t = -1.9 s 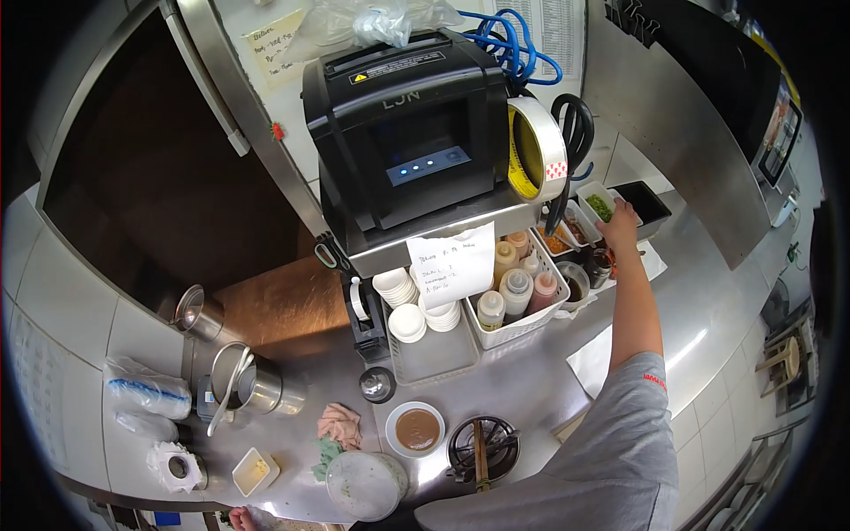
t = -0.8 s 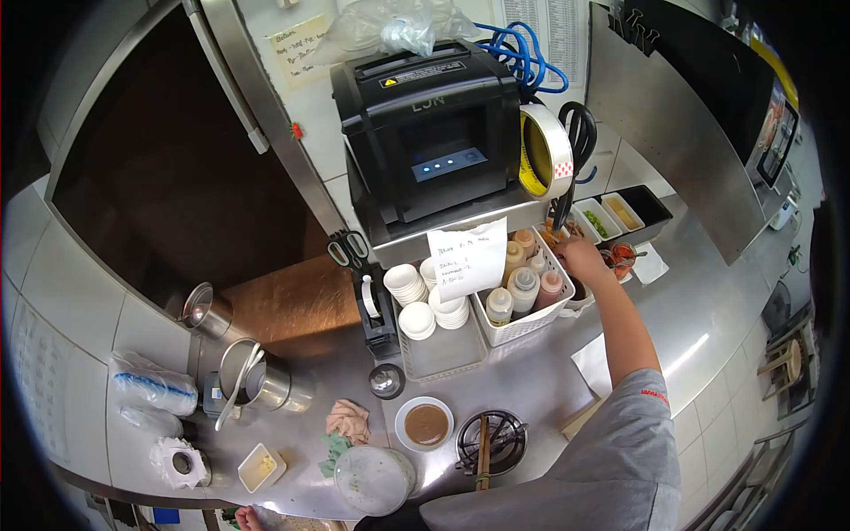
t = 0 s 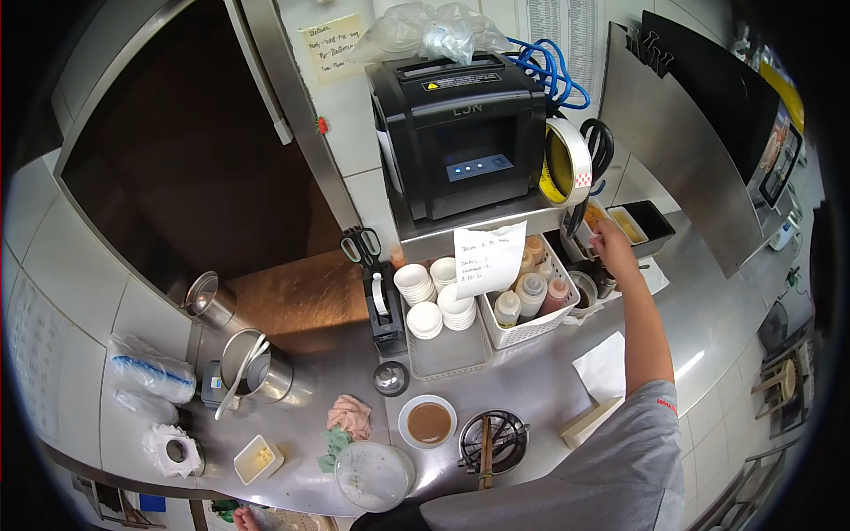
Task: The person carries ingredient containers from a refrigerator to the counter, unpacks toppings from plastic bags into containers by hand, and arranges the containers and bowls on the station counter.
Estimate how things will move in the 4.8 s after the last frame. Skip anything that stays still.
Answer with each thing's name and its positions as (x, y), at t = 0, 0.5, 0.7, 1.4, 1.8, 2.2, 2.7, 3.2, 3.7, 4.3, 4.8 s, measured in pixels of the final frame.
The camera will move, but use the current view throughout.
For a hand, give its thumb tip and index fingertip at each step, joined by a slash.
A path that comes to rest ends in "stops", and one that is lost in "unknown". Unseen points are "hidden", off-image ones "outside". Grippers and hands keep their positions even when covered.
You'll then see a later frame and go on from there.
white container of orange topping: (592, 219) (600, 221) (592, 228) (604, 226) (602, 233) stops
round translucent plastic tub: (373, 475) (373, 475) (373, 475) (373, 475) (373, 475) (373, 475) (373, 475) (373, 475) (372, 476) (544, 436) (697, 366)
small crumpled clear plastic bag: hidden hidden hidden hidden hidden hidden (284, 521) (305, 516) hidden hidden hidden
left hand: (247, 510)/(250, 508) (247, 505)/(250, 504) (248, 506)/(251, 505) (248, 506)/(251, 505) (248, 507)/(249, 503) (247, 506)/(253, 508) (294, 509)/(284, 512) (308, 518)/(305, 514) (227, 480)/(220, 474) (254, 484)/(247, 476) (267, 493)/(263, 490)
right hand: (596, 242)/(599, 232) (605, 247)/(606, 240) (594, 251)/(596, 244) (611, 245)/(614, 237) (623, 237)/(618, 231) (577, 343)/(571, 339) (319, 519)/(306, 518) (311, 518)/(312, 501) (377, 498)/(384, 483) (570, 489)/(559, 474) (710, 382)/(701, 386)

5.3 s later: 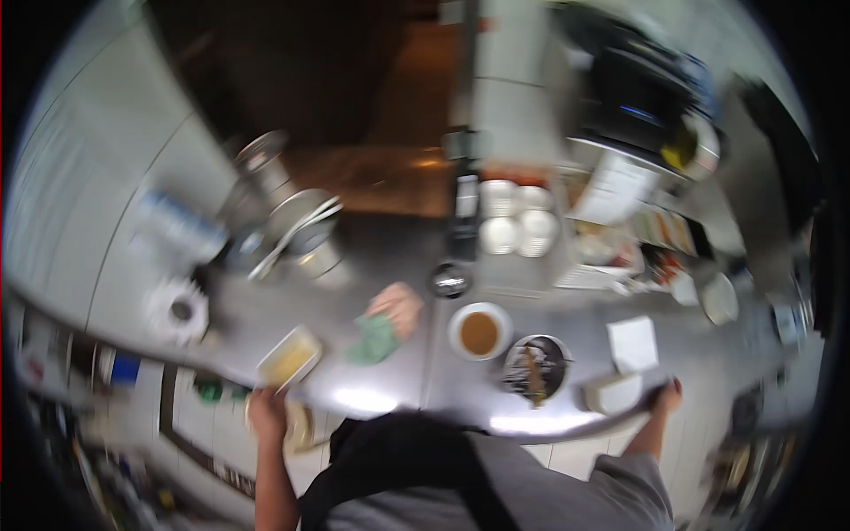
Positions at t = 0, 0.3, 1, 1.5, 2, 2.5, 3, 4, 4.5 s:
white container of minced yellow topping: (290, 358) (298, 352) (447, 413) (709, 282) (705, 228) (693, 237) stops
nearly empty white rectangular container: (612, 394) (612, 394) (612, 394) (612, 394) (612, 394) (612, 394) (612, 394) (584, 440) (591, 405)
small crumpled clear plastic bag: hidden hidden (360, 406) (435, 402) (441, 396) (441, 396) (437, 398) (389, 423) (427, 424)
left hand: (283, 392)/(278, 388) (282, 387)/(280, 379) (380, 419)/(394, 400) (449, 405)/(434, 380) (456, 400)/(438, 375) (457, 399)/(439, 375) (454, 395)/(440, 385) (408, 424)/(413, 414) (446, 424)/(448, 412)
right hand: (672, 382)/(674, 377) (672, 383)/(677, 376) (458, 454)/(485, 390) (707, 297)/(724, 291) (699, 244)/(715, 234) (699, 253)/(710, 250) (668, 340)/(665, 339) (581, 441)/(599, 430) (604, 429)/(606, 415)

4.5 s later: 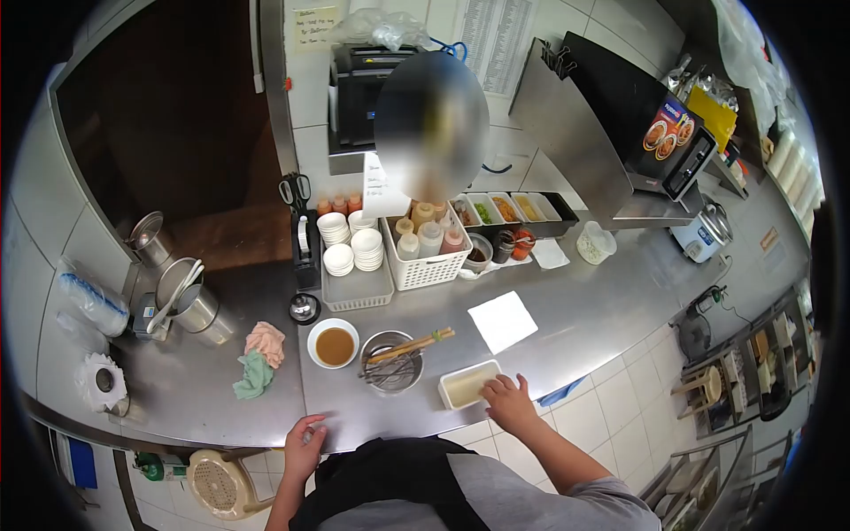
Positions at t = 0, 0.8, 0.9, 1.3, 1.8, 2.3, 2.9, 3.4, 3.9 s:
nearly empty white rectangular container: (470, 385) (567, 214) (563, 205) (537, 226) (372, 366) (233, 276) (250, 261) stops
green cloth: (254, 376) (254, 376) (254, 376) (254, 376) (254, 376) (254, 376) (254, 376) (295, 412) (269, 406)
pink cloth: (266, 342) (266, 342) (266, 342) (266, 342) (266, 342) (266, 342) (266, 342) (290, 380) (275, 370)
steel pot holding utensils: (392, 361) (392, 361) (392, 361) (392, 361) (392, 361) (392, 361) (392, 361) (390, 361) (366, 393)
small crumpled clear plastic bag: (308, 434) hidden hidden hidden (316, 415) hidden hidden hidden hidden
left hand: (324, 430)/(324, 421) (355, 438)/(346, 429) (355, 434)/(344, 427) (351, 419)/(341, 417) (332, 412)/(329, 393) (238, 308)/(233, 302) (259, 336)/(245, 318) (307, 414)/(291, 399) (339, 427)/(335, 394)
right hand: (491, 402)/(485, 389) (585, 232)/(585, 219) (574, 223)/(574, 209) (558, 226)/(550, 216) (405, 356)/(384, 349) (404, 389)/(395, 359) (422, 380)/(427, 362) (408, 370)/(421, 346) (395, 401)/(401, 373)

